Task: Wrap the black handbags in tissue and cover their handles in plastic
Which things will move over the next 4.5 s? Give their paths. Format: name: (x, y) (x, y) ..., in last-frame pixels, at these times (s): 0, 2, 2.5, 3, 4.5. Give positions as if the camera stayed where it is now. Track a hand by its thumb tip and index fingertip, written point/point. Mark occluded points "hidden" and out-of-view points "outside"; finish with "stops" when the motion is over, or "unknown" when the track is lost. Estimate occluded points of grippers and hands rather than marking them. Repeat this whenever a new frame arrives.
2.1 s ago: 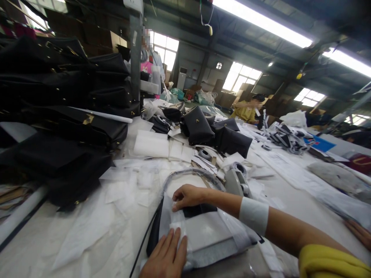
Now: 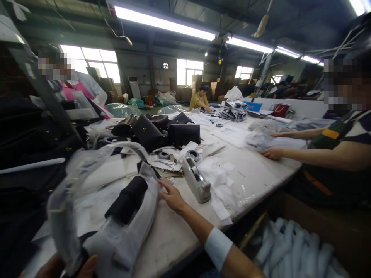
black handbag wrapped in tissue: (119, 220) (132, 222) stops
translucent plastic strap sleeve: hidden hidden (221, 205) (223, 208) (165, 277)
right hand: (161, 194)/(159, 183) (214, 207)/(212, 204) (224, 207)/(221, 209) (227, 217)/(222, 219) (161, 224)/(159, 226)

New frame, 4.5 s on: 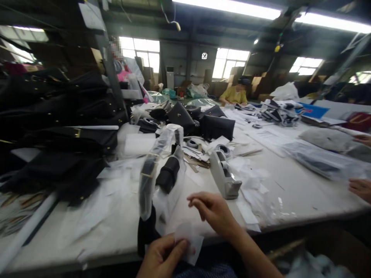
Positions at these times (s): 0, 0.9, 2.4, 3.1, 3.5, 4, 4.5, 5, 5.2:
black handbag wrapped in tissue: (164, 189) (160, 193) (160, 195) (162, 189) (161, 186) (163, 185) (161, 181) (159, 187) (158, 188)
translucent plastic strap sleeve: (188, 243) outside outside (126, 270) (121, 276) (137, 257) (131, 255) (134, 244) (134, 243)
left hand: (186, 240)/(190, 251) outside outside/(134, 271) (134, 223)/(141, 213) (126, 232)/(131, 218) (135, 224)/(141, 218) (137, 225)/(139, 220) (129, 240)/(138, 228) (128, 247)/(139, 231)
right hand: (191, 199)/(187, 201) (131, 260)/outside (131, 267)/outside (136, 243)/(135, 237) (131, 235)/(141, 228) (146, 224)/(153, 216) (139, 221)/(140, 228) (142, 221)/(137, 239) (139, 225)/(137, 238)

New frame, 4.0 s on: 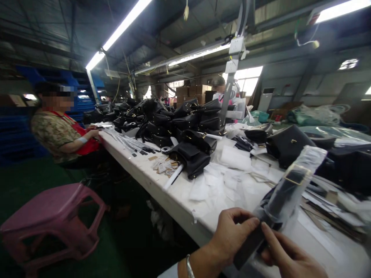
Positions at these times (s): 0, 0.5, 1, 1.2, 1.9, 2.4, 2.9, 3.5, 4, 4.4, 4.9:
black handbag wrapped in tissue: (281, 205) (278, 199) (280, 203) (281, 203) (282, 205) (286, 205) (278, 212) (277, 212) (277, 213) (277, 211) (278, 206)
translucent plastic strap sleeve: (248, 249) (246, 241) (254, 233) (257, 232) (243, 247) (244, 244) (247, 244) (248, 241) (247, 238) (247, 244) (247, 229)
piece of clear tape: hidden hidden hidden hidden hidden hidden hidden outside outside outside (260, 222)
left hand: (259, 218)/(256, 218) (255, 221)/(251, 218) (252, 226)/(259, 223) (258, 231)/(263, 226) (245, 227)/(246, 225) (268, 231)/(265, 228) (264, 230)/(253, 230) (263, 231)/(251, 230) (261, 231)/(250, 231) (263, 230)/(253, 223) (260, 229)/(262, 225)
right hand: (261, 227)/(259, 228) (259, 219)/(252, 227) (266, 220)/(252, 233) (265, 221)/(252, 232) (267, 222)/(267, 251) (268, 222)/(263, 240) (367, 263)/(349, 258) outside outside outside (262, 219)/(262, 233)

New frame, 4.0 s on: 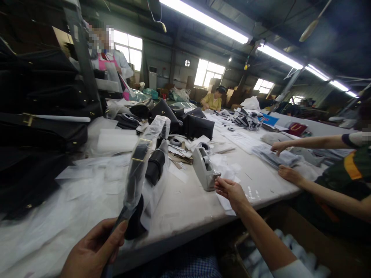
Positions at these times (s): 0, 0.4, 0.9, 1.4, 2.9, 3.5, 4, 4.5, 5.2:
black handbag wrapped in tissue: (148, 185) (146, 185) (139, 185) (140, 184) (143, 189) (144, 203) (141, 202) (145, 191) (140, 207)
translucent plastic strap sleeve: (114, 247) (113, 255) (107, 242) (103, 245) outside (103, 260) (105, 253) (103, 258) (124, 243)
piece of clear tape: (215, 180) (184, 206) (120, 220) (121, 223) (129, 235) (118, 228) (116, 230) hidden hidden
left hand: (127, 224)/(124, 226) (128, 223)/(126, 215) (123, 226)/(128, 216) (122, 231)/(127, 222) (127, 234)/(124, 238) (129, 234)/(122, 240) (126, 235)/(118, 241) (121, 236)/(120, 237) (134, 232)/(130, 236)
right hand: (217, 176)/(217, 181) (186, 199)/(184, 205) (120, 215)/(125, 229) (121, 218)/(131, 231) (134, 231)/(138, 242) (126, 211)/(113, 231) (123, 223)/(119, 225) unknown

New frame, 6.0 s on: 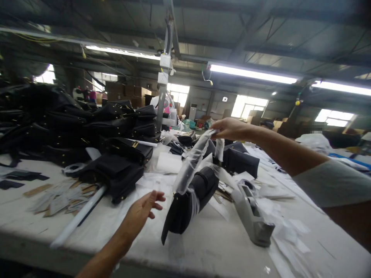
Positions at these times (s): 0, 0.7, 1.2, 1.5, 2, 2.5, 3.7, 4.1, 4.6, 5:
black handbag wrapped in tissue: (194, 193) (204, 199) (209, 203) (208, 197) (209, 199) (208, 201) (203, 206) stops
translucent plastic strap sleeve: hidden (224, 183) (221, 212) (221, 231) outside outside outside outside stops
left hand: (158, 192)/(164, 195) (200, 233)/(191, 231) (207, 239)/(198, 235) (218, 247)/(209, 248) (221, 266)/(210, 254) outside outside outside outside outside
right hand: (211, 139)/(210, 137) (232, 190)/(228, 191) (229, 221)/(230, 222) (238, 257)/(237, 263) (226, 263)/(217, 245) (194, 254)/(189, 253) (190, 253)/(184, 250) stops

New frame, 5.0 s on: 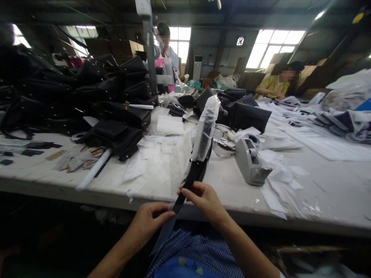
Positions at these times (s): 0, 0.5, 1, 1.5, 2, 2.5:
black handbag wrapped in tissue: (198, 156) (202, 150) (203, 148) (203, 147) (199, 145) (199, 145)
translucent plastic strap sleeve: (164, 232) (183, 200) (190, 187) (187, 187) (185, 182) (188, 172)
left hand: (175, 213)/(179, 210) (187, 180)/(191, 180) (192, 169)/(187, 166) (189, 163)/(184, 158) (187, 169)/(186, 168) (185, 174)/(191, 171)
right hand: (182, 191)/(179, 189) (195, 182)/(188, 180) (197, 175)/(193, 176) (193, 170)/(191, 176) (191, 166)/(189, 178) (191, 165)/(187, 177)

